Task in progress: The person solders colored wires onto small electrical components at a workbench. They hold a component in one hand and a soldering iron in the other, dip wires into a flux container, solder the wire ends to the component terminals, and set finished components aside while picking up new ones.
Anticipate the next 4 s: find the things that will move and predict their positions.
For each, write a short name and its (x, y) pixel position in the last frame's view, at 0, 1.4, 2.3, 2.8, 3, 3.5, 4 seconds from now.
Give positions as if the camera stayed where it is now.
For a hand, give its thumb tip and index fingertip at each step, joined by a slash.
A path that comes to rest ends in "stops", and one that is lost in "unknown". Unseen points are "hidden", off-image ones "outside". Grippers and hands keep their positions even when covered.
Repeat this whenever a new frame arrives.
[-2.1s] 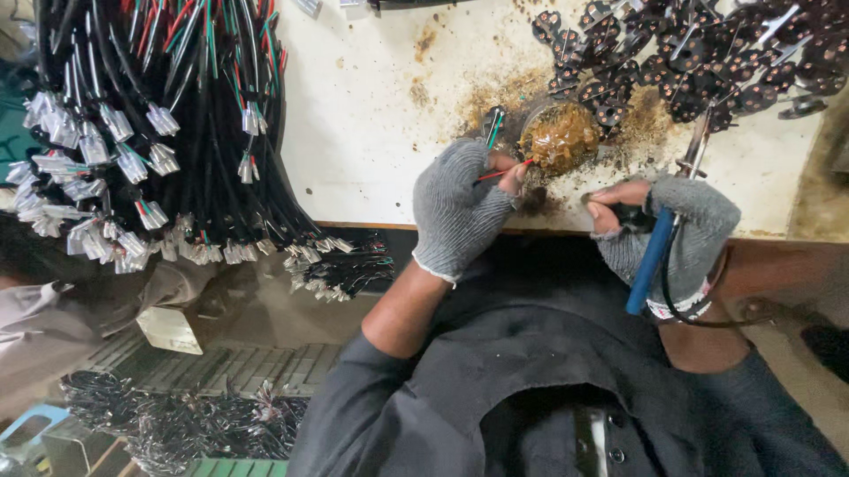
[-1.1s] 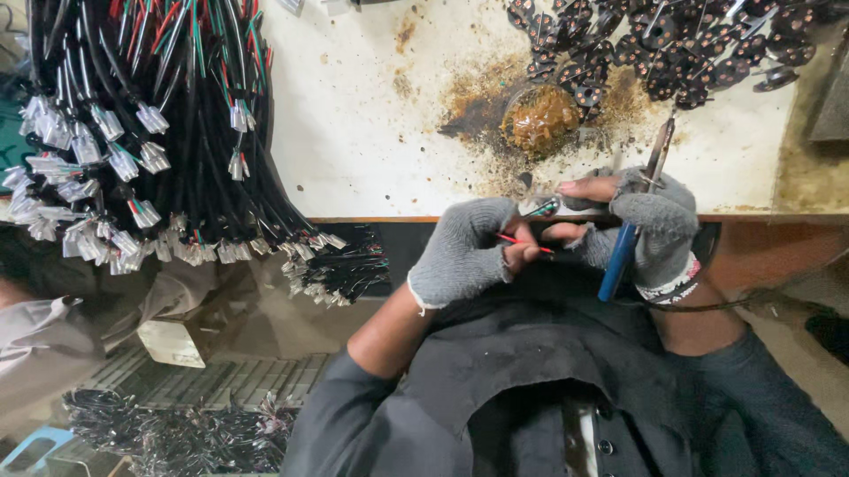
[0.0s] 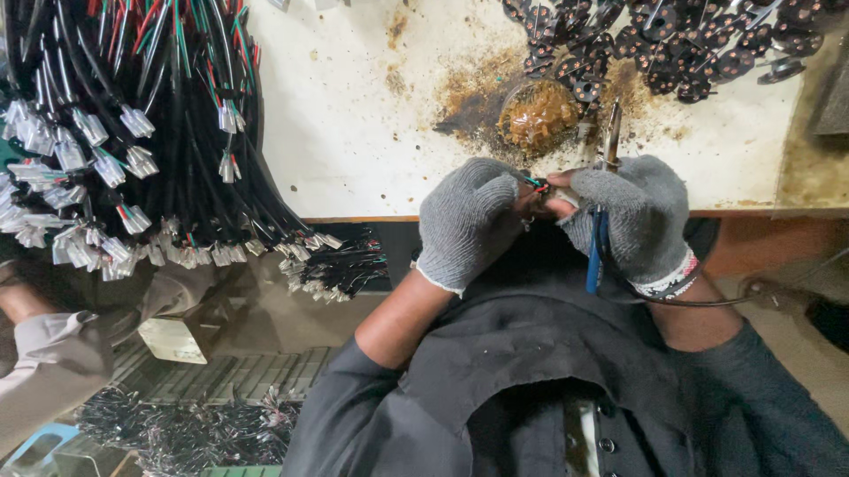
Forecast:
blue-handled soldering iron: (602, 201) (597, 254) (612, 252) (606, 254) (599, 258) (601, 260) (670, 220)
left hand: (523, 202)/(522, 195) (525, 192)/(514, 180) (521, 194)/(512, 188) (523, 193)/(510, 186) (521, 202)/(509, 190) (525, 199)/(510, 192) (526, 198)/(511, 197)
right hand: (550, 205)/(558, 179) (575, 254)/(567, 235) (582, 246)/(582, 226) (578, 244)/(575, 228) (581, 255)/(563, 238) (575, 258)/(564, 242) (634, 234)/(619, 202)

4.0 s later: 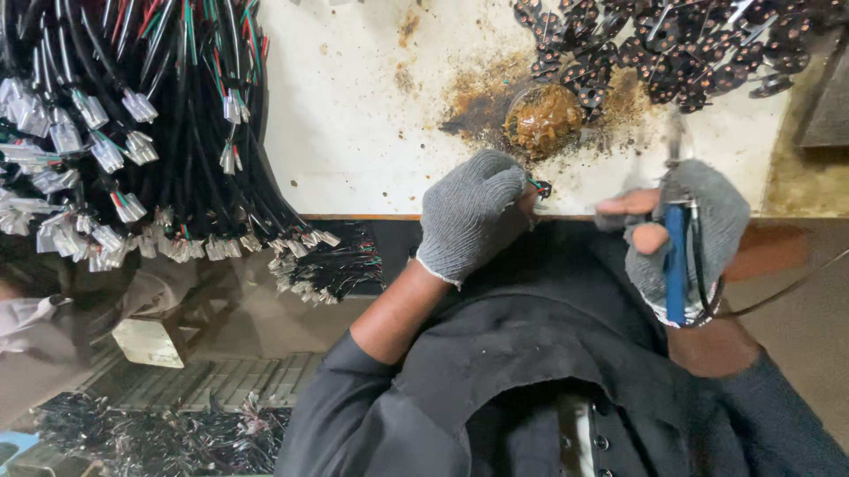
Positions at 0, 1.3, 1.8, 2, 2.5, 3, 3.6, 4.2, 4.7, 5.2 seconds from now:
blue-handled soldering iron: (675, 219) (618, 188) (595, 224) (605, 216) (633, 215) (660, 206) (611, 234) (614, 247) (628, 262) (685, 264)
black cable with colored wires and round terminal disc: (535, 187) (535, 185) (535, 190) (535, 189) (545, 201) (522, 98) outside outside outside hidden
black cable with colored wires and white plug: hidden hidden hidden hidden hidden hidden outside outside outside (538, 260)
round black terminal disc: hidden (578, 168) (564, 185) (564, 184) (574, 180) (574, 182) (559, 189) (551, 198) stops
left hand: (535, 196)/(521, 193) (529, 191)/(518, 190) (528, 198)/(519, 192) (528, 197)/(519, 192) (536, 220)/(533, 205) (498, 123)/(502, 86) outside outside outside (474, 321)/(502, 265)
right hand: (641, 231)/(625, 201) (589, 167)/(601, 180) (559, 214)/(572, 214) (563, 196)/(585, 203) (560, 221)/(576, 189) (607, 186)/(605, 171) (586, 210)/(586, 211) (579, 238)/(577, 229) (560, 243)/(574, 213) (598, 246)/(600, 235)

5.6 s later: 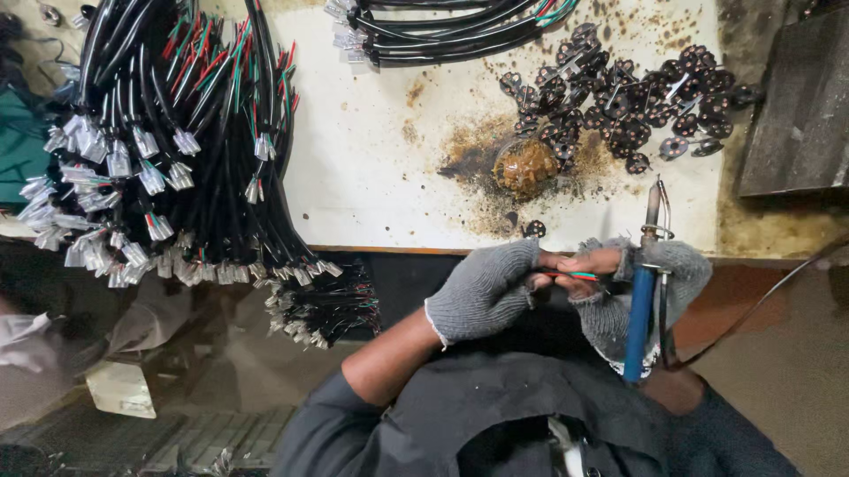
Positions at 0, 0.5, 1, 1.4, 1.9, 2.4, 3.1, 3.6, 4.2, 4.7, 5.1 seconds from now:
blue-handled soldering iron: (645, 276) (620, 271) (611, 273) (600, 252) (594, 253) (598, 253) (606, 228) (579, 234) (608, 239) (599, 281) (591, 282)
black cable with colored wires and white plug: (544, 272) (516, 274) (509, 267) (512, 254) (509, 253) (510, 257) (482, 190) (484, 193) (506, 241) (522, 244) (520, 242)
left hand: (547, 281)/(565, 267) (504, 287)/(534, 269) (519, 274)/(519, 282) (515, 261)/(515, 254) (515, 261)/(506, 256) (522, 268)/(510, 255) (502, 190)/(488, 190) (503, 193)/(488, 190) (509, 250)/(514, 234) (518, 243)/(508, 235) (519, 241)/(507, 232)
right hand: (568, 269)/(574, 260) (542, 275)/(553, 271) (550, 265)/(545, 254) (533, 251)/(540, 247) (529, 252)/(541, 253) (537, 258)/(550, 256) (552, 216)/(559, 212) (541, 229)/(547, 205) (545, 266)/(561, 232) (565, 274)/(577, 259) (565, 268)/(559, 253)

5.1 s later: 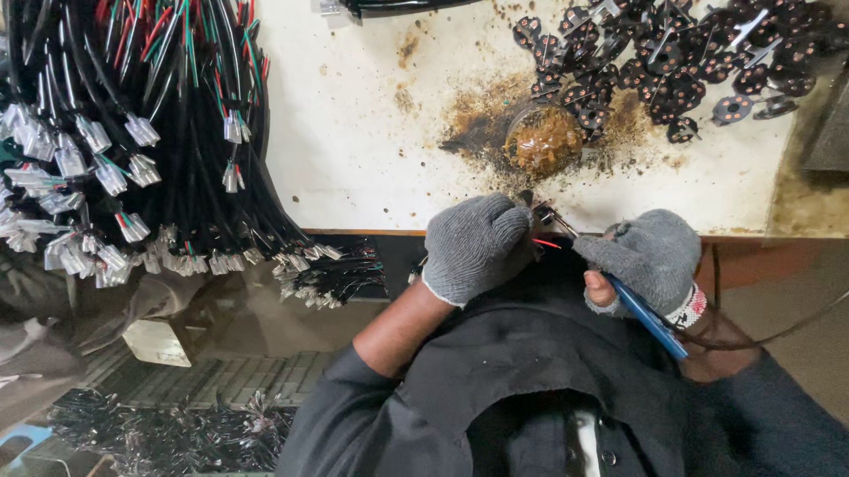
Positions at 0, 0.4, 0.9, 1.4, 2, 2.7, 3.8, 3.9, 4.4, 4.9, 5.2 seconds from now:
blue-handled soldering iron: (618, 285) (600, 285) (618, 293) (614, 289) (620, 283) (610, 285) (610, 252) (610, 254) (626, 246) (631, 248) (637, 249)
left hand: (534, 237)/(520, 229) (532, 242)/(520, 225) (532, 242)/(518, 230) (536, 244)/(520, 230) (530, 239)/(518, 230) (532, 245)/(520, 230) (523, 260)/(523, 228) (520, 267)/(529, 232) (549, 253)/(540, 247) (534, 254)/(537, 242) (543, 255)/(536, 245)
right hand: (587, 268)/(581, 249) (580, 276)/(572, 260) (585, 277)/(579, 257) (590, 270)/(571, 254) (584, 263)/(582, 241) (579, 263)/(574, 255) (564, 234)/(556, 217) (566, 238)/(557, 222) (559, 255)/(569, 238) (563, 246)/(593, 234) (563, 252)/(593, 230)

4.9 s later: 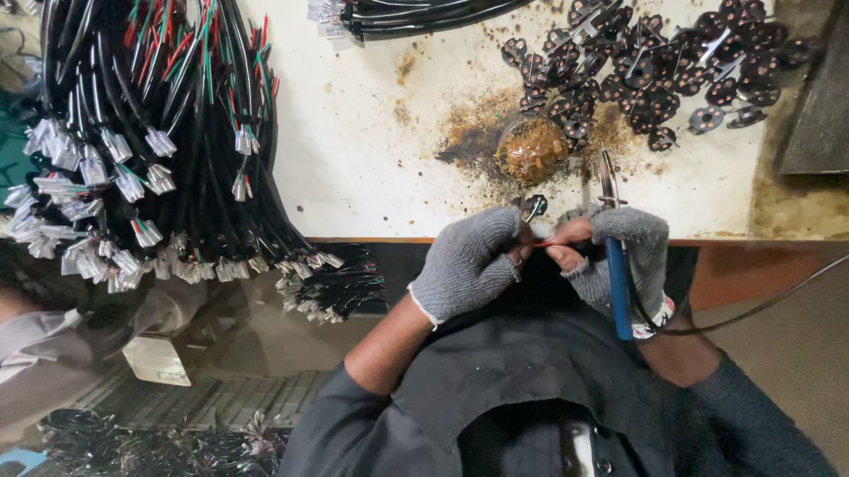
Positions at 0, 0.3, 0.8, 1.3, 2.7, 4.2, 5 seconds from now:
blue-handled soldering iron: (614, 245) (620, 246) (619, 249) (631, 225) (592, 249) (597, 278) (597, 281)
black cable with colored wires and white plug: (529, 238) (528, 239) (524, 244) (474, 177) (536, 267) (525, 210) (521, 212)
round black terminal disc: (536, 204) (535, 205) (532, 206) (475, 140) (548, 248) (534, 211) (530, 212)
left hand: (523, 251)/(525, 239) (531, 252)/(525, 243) (535, 260)/(521, 250) (500, 184)/(485, 185) (534, 307)/(525, 292) (523, 224)/(516, 215) (524, 227)/(513, 218)
right hand: (552, 246)/(578, 233) (552, 251)/(579, 230) (551, 254)/(602, 231) (569, 217)/(598, 204) (559, 236)/(551, 226) (570, 264)/(563, 252) (575, 276)/(565, 258)

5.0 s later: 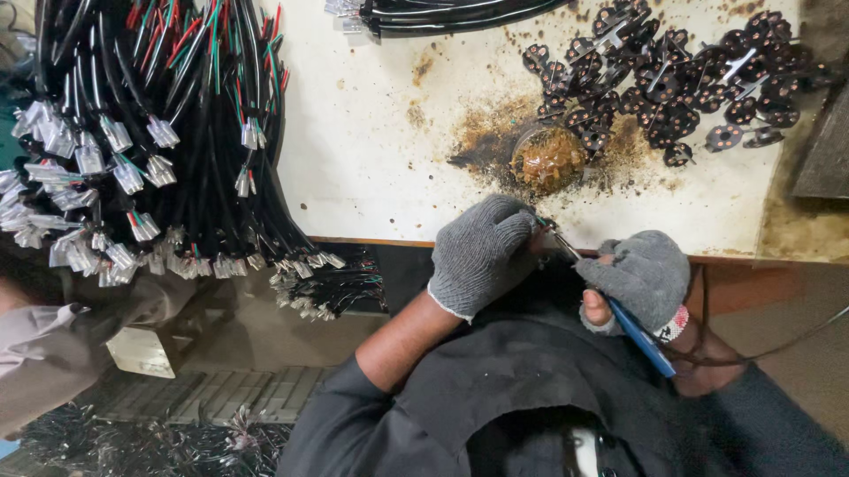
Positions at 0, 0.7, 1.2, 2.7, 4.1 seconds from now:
blue-handled soldering iron: (609, 295) (604, 300) (627, 250) (639, 259) (649, 261)
round black terminal disc: (547, 224) (550, 225) (549, 228) (548, 235) (549, 242)
round black terminal disc: hidden hidden hidden (592, 236) (573, 217)
right hand: (586, 289)/(578, 271) (581, 286)/(574, 273) (584, 234)/(593, 225) (592, 231)/(606, 221) (570, 250)/(589, 224)

